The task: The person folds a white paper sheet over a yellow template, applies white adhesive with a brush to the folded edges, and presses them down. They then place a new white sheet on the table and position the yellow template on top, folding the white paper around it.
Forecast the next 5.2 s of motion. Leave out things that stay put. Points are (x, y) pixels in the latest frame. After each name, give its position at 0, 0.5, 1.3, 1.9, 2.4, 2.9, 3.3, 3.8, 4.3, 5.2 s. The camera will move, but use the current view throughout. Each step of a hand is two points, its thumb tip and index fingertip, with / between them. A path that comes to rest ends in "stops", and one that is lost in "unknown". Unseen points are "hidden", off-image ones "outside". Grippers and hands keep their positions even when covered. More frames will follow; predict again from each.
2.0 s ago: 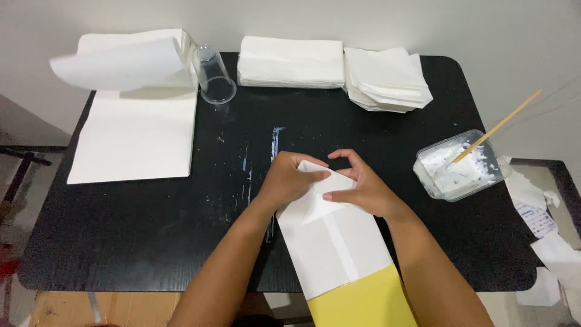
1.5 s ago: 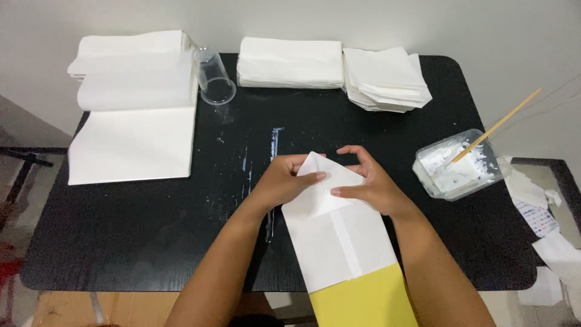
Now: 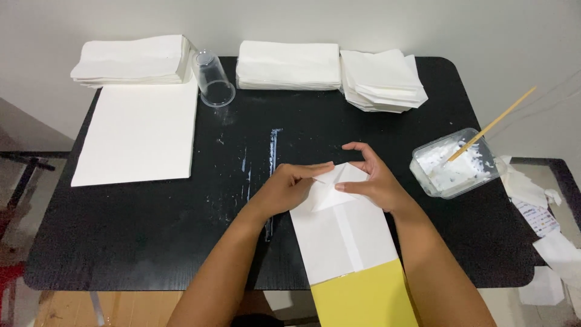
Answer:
folded white paper bag: (342, 227) (344, 225) (340, 223) (338, 224) (338, 221) (338, 203) (334, 205) (339, 212) stops
yellow template board: (362, 298) (363, 298) (358, 297) (355, 299) (354, 296) (332, 284) (334, 286) (332, 294) stops
long wooden glue brush: (489, 126) (489, 126) (489, 126) (489, 126) (489, 126) (489, 126) (489, 126) (489, 126) (529, 116) (575, 157)
left hand: (314, 176)/(332, 164) (315, 188)/(335, 177) (328, 190)/(328, 162) (325, 187)/(325, 159) (306, 166)/(316, 156) (338, 196)/(340, 168) (326, 200)/(322, 170) (327, 198)/(333, 196) (333, 214)/(339, 188) (331, 221)/(336, 189)
right hand: (338, 190)/(343, 150) (340, 189)/(345, 150) (344, 168)/(342, 150) (332, 186)/(334, 154) (334, 181)/(339, 150) (357, 156)/(356, 146) (357, 173)/(347, 150) (520, 113)/(540, 104) (514, 119)/(512, 121) (577, 150)/(574, 157)

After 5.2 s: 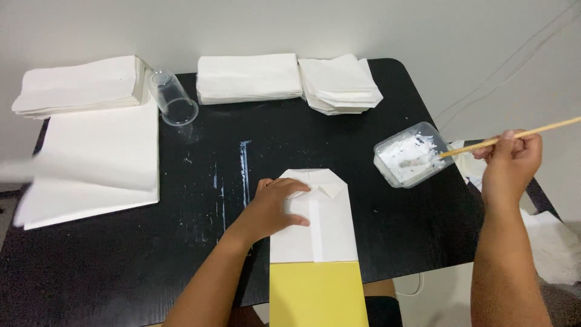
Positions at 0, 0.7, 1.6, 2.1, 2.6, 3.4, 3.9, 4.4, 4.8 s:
long wooden glue brush: (508, 137) (404, 156) (375, 172) (376, 170) (406, 180) (369, 175) (394, 176) (409, 164) (416, 165)
left hand: (307, 224)/(309, 192) (287, 213)/(289, 203) (286, 214)/(285, 198) (286, 215)/(286, 198) (286, 214)/(285, 197) (286, 215)/(285, 197) (286, 214)/(286, 198) (287, 213)/(290, 199) (298, 221)/(286, 193)
right hand: (510, 131)/(508, 137) (385, 158)/(388, 157) (360, 179)/(359, 177) (362, 179)/(362, 178) (388, 182)/(384, 181) (352, 180)/(351, 180) (381, 179)/(381, 176) (400, 161)/(402, 163) (408, 161)/(410, 163)

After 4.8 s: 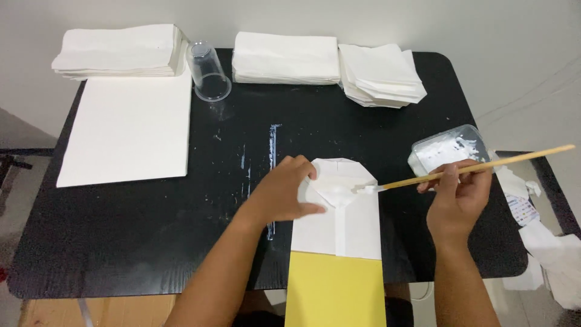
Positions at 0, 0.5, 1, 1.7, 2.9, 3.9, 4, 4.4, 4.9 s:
yellow template board: (335, 292) (335, 292) (335, 292) (335, 292) (335, 292) (348, 293) (347, 293) (355, 293) (346, 291)
long wooden glue brush: (466, 169) (468, 168) (460, 167) (514, 129) (496, 131) stops
left hand: (323, 212)/(313, 183) (301, 184)/(318, 174) (306, 195)/(326, 186) (331, 204)/(332, 183) (333, 189)/(340, 184) (327, 203)/(320, 187) (327, 196)/(316, 187) (328, 195)/(311, 186) (332, 197)/(330, 182)
right hand: (452, 164)/(454, 166) (454, 163)/(456, 165) (443, 163)/(446, 166) (508, 123)/(520, 126) (355, 200)/(353, 189) (351, 199)/(348, 188) (352, 199)/(350, 190) (349, 201)/(349, 188) (348, 201)/(351, 183)

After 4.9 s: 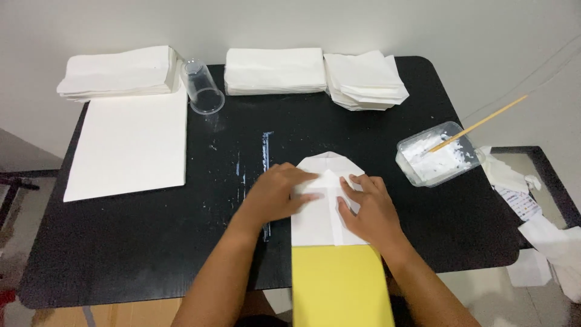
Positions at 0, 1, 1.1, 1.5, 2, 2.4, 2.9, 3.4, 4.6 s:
long wooden glue brush: (474, 126) (474, 128) (473, 128) (540, 123) (536, 130) (499, 133) (390, 126) (385, 129) (389, 135)
left hand: (321, 195)/(320, 182) (319, 192)/(316, 172) (319, 193)/(317, 171) (319, 192)/(318, 173) (319, 193)/(318, 174) (322, 196)/(318, 172) (319, 193)/(316, 171) (317, 193)/(317, 172) (314, 197)/(314, 167)
right hand: (340, 200)/(341, 183) (483, 114)/(488, 135) (471, 118)/(475, 126) (535, 119)/(536, 119) (526, 134)/(525, 130) (513, 118)/(520, 122) (373, 122)/(377, 117) (366, 123)/(371, 121) (374, 128)/(382, 124)

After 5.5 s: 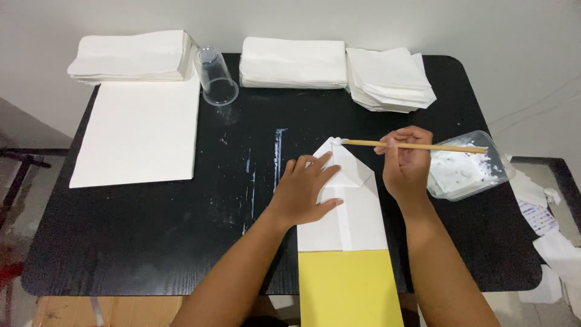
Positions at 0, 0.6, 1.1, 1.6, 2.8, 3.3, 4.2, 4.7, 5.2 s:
long wooden glue brush: (409, 145) (418, 149) (428, 150) (423, 149) (509, 131) stops
left hand: (337, 203)/(338, 169) (337, 202)/(339, 170) (337, 202)/(339, 170) (337, 202)/(339, 170) (329, 177)/(334, 178) (322, 177)/(312, 148) (322, 166)/(323, 152) (323, 193)/(327, 160) (324, 192)/(325, 172)
right hand: (390, 140)/(398, 133) (400, 142)/(408, 136) (409, 142)/(419, 134) (404, 143)/(411, 135) (440, 125)/(443, 118) (339, 189)/(352, 153) (336, 170)/(335, 151) (342, 160)/(334, 157) (347, 176)/(333, 175)

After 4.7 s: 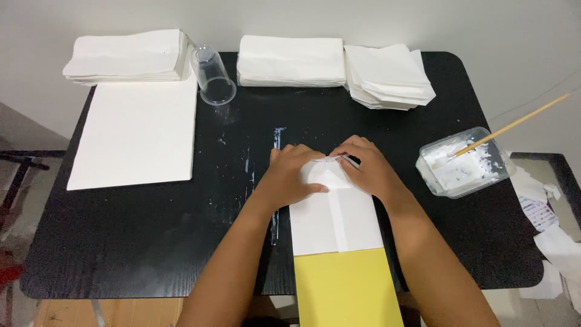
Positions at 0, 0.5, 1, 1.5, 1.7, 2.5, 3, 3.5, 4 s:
left hand: (323, 192)/(326, 159) (324, 191)/(324, 171) (324, 187)/(325, 173) (327, 187)/(325, 166) (323, 187)/(321, 171) (317, 180)/(305, 164) (320, 186)/(316, 169) (318, 192)/(320, 174) (315, 170)/(319, 168)
right hand: (341, 159)/(333, 155) (347, 174)/(333, 174) (342, 183)/(331, 165) (342, 188)/(331, 162) (345, 185)/(334, 163) (332, 189)/(332, 159) (337, 187)/(335, 162) (338, 192)/(332, 167) (340, 170)/(342, 155)

